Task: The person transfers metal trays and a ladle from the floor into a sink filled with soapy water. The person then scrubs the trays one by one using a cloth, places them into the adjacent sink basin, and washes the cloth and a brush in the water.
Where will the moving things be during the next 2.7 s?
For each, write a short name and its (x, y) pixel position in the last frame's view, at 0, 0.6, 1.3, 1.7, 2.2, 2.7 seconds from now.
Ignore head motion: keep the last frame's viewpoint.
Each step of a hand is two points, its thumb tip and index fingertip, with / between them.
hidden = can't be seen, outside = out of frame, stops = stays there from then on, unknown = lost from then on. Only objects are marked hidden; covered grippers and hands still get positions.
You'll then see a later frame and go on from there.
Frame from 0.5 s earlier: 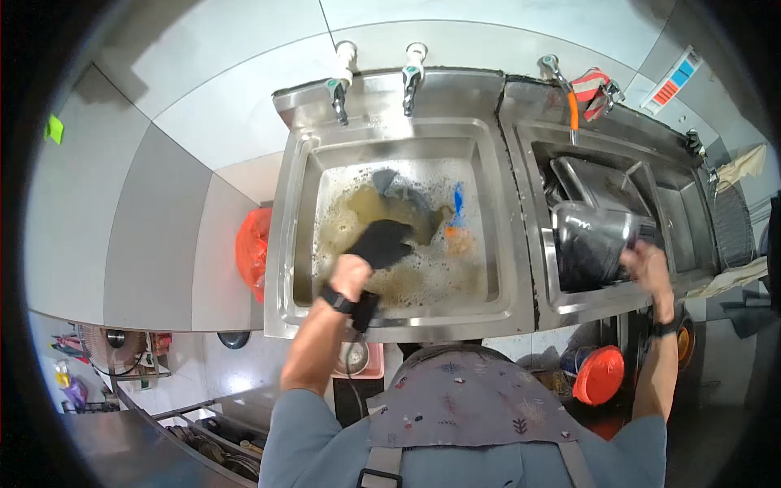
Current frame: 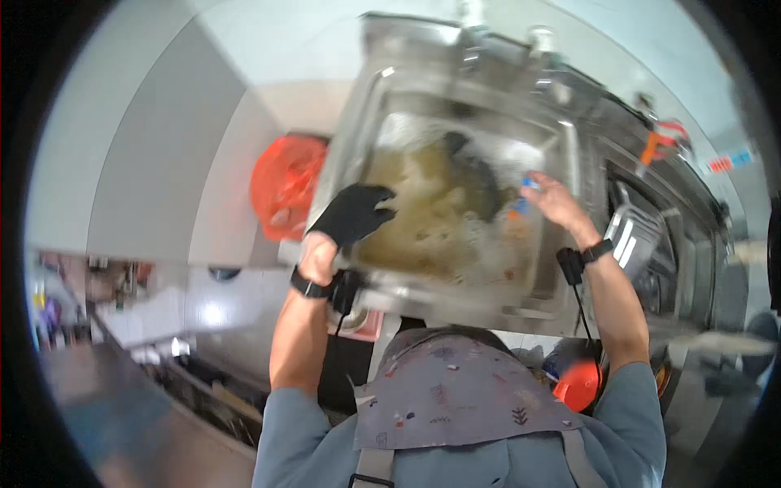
blue-handled brush: (525, 195) hidden hidden (494, 216) (524, 190) (486, 180)
dark grey cloth: (475, 178) (462, 188) (457, 246) (487, 244) (513, 229) (484, 193)
left hand: (391, 213)/(390, 194) (336, 220)/(332, 208) (400, 217)/(397, 202) (419, 206)/(416, 188) (412, 195)/(412, 185) (454, 191)/(456, 189)
right hand: (528, 190)/(535, 181) (438, 175)/(449, 172) (467, 253)/(450, 235) (493, 240)/(496, 225) (512, 204)/(531, 187) (481, 205)/(485, 200)

